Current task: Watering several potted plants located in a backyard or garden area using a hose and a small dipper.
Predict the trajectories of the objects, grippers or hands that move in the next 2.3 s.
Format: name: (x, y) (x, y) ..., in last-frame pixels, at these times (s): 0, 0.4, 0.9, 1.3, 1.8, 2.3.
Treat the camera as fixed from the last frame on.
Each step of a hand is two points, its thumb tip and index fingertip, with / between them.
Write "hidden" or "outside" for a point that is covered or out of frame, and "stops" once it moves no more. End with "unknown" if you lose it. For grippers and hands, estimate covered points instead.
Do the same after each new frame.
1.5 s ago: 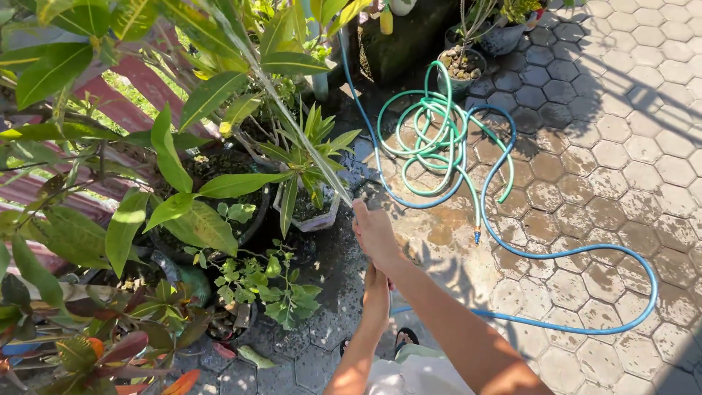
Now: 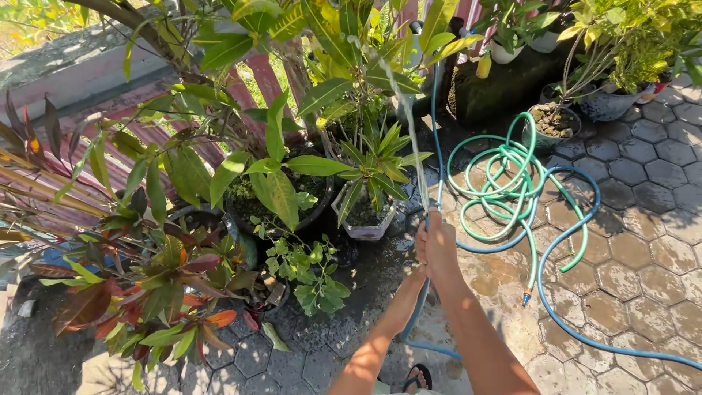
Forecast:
blue garden hose: (427, 223) (440, 226) (333, 258) (158, 323) outside outside
left hand: (420, 268)/(434, 262) (440, 274)/(448, 289) (357, 308)/(373, 309) (205, 356)/(219, 345) outside outside
right hand: (433, 208)/(428, 239) (446, 208)/(444, 240) (329, 267)/(323, 265) (128, 318)/(155, 343) outside outside

